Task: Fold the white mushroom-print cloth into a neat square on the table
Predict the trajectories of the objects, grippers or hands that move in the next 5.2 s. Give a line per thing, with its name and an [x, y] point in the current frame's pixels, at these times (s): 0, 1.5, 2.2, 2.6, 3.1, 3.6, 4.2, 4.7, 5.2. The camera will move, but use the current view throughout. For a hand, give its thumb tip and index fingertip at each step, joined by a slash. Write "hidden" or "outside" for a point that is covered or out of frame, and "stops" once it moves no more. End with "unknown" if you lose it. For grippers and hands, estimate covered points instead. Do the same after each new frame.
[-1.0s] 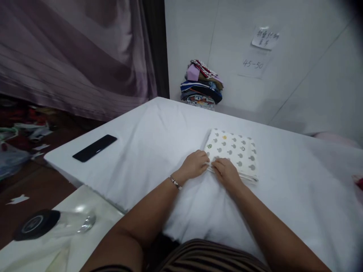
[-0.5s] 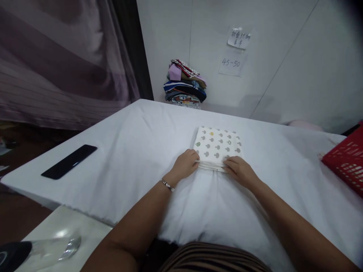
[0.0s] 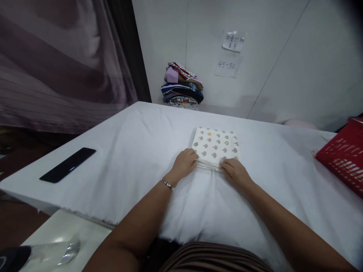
left hand: [194, 161]/[198, 161] [202, 164]/[205, 165] stops
right hand: [223, 167]/[220, 165] [218, 166]/[217, 168] [218, 164]/[216, 168] [217, 164]/[218, 168] [217, 168]/[217, 170] [218, 167]/[216, 168] [219, 169]/[214, 166] [244, 165]/[242, 170] [238, 169]/[239, 164]

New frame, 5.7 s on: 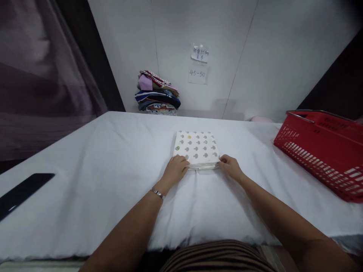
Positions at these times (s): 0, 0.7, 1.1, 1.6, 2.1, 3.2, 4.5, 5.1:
white mushroom-print cloth: [196, 149] [196, 149] [196, 149] [195, 149] [217, 155] [216, 152] [212, 152] [212, 151]
left hand: [187, 166]/[189, 166] [187, 166]/[189, 166] [187, 167]/[189, 167] [174, 169]/[182, 160] [227, 199]/[227, 192] [189, 156]/[192, 154] [230, 170]/[230, 172] [230, 171]/[230, 172]
right hand: [220, 161]/[219, 162] [217, 162]/[213, 160] [220, 167]/[212, 162] [218, 165]/[210, 159] [245, 151]/[238, 148] [227, 177]/[222, 166] [236, 157]/[239, 161] [236, 159]/[240, 161]

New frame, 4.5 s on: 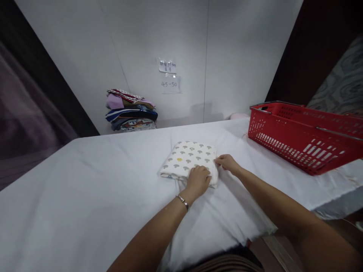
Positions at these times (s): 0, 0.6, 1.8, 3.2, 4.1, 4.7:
left hand: [210, 176]/[210, 178] [210, 177]/[211, 177] [215, 175]/[213, 175] [218, 180]/[215, 176] [219, 183]/[216, 180] [221, 187]/[216, 181]

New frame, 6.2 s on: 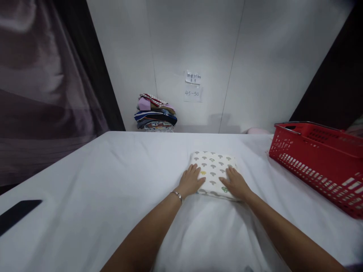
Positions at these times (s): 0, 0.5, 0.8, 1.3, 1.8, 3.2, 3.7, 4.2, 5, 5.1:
white mushroom-print cloth: [215, 174] [217, 176] [218, 175] [212, 178] [212, 177] [214, 171] [205, 179] [201, 173] stops
left hand: [205, 179]/[202, 169] [204, 180]/[202, 170] [202, 173]/[200, 168] [194, 171]/[190, 168] [199, 171]/[195, 163] [191, 143]/[189, 140] [188, 163]/[184, 161] [187, 161]/[183, 156] [227, 196]/[225, 185] [231, 197]/[226, 183]
right hand: [222, 179]/[224, 169] [224, 169]/[231, 162] [228, 169]/[231, 163] [226, 171]/[226, 165] [223, 172]/[223, 165] [248, 153]/[242, 136] [223, 162]/[224, 158] [229, 170]/[228, 171] [236, 195]/[231, 185] [237, 191]/[233, 184]

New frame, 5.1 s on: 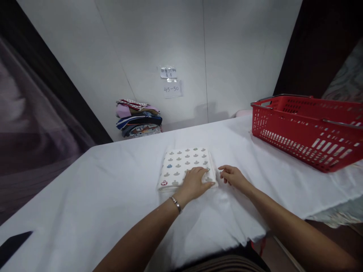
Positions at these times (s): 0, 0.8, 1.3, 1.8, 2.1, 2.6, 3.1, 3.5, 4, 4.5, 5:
left hand: [213, 183]/[209, 171] [213, 170]/[208, 169] [212, 164]/[204, 164] [209, 167]/[207, 169] [209, 168]/[207, 168] [208, 166]/[207, 166] [209, 165]/[209, 169] [212, 163]/[209, 169] [210, 164]/[209, 168] [210, 163]/[211, 168] [206, 167]/[209, 159]
right hand: [221, 175]/[217, 171] [213, 167]/[213, 167] [212, 167]/[213, 169] [211, 167]/[213, 168] [212, 169]/[214, 168] [212, 168]/[213, 168] [214, 168]/[215, 168] [214, 166]/[216, 168] [213, 167]/[216, 168] [213, 165]/[220, 172] [212, 168]/[221, 171]

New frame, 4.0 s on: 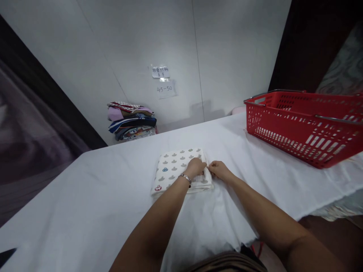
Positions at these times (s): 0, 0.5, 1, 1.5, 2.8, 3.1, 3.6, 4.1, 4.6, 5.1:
white mushroom-print cloth: [181, 171] [183, 170] [183, 171] [184, 171] [184, 171] [187, 171] [186, 172] [187, 177] [183, 176] [184, 176]
left hand: [204, 166]/[203, 170] [205, 165]/[206, 170] [200, 170]/[203, 161] [207, 185]/[209, 179] [178, 175]/[172, 169] [177, 161]/[171, 155] [167, 161]/[162, 160] [164, 176]/[157, 175] [176, 188]/[176, 179] [175, 203]/[178, 193]
right hand: [207, 169]/[210, 170] [207, 167]/[214, 174] [206, 171]/[215, 173] [208, 177]/[216, 179] [190, 173]/[195, 162] [188, 158]/[195, 149] [197, 161]/[199, 154] [204, 167]/[203, 159] [202, 178]/[198, 171] [221, 187]/[215, 178]

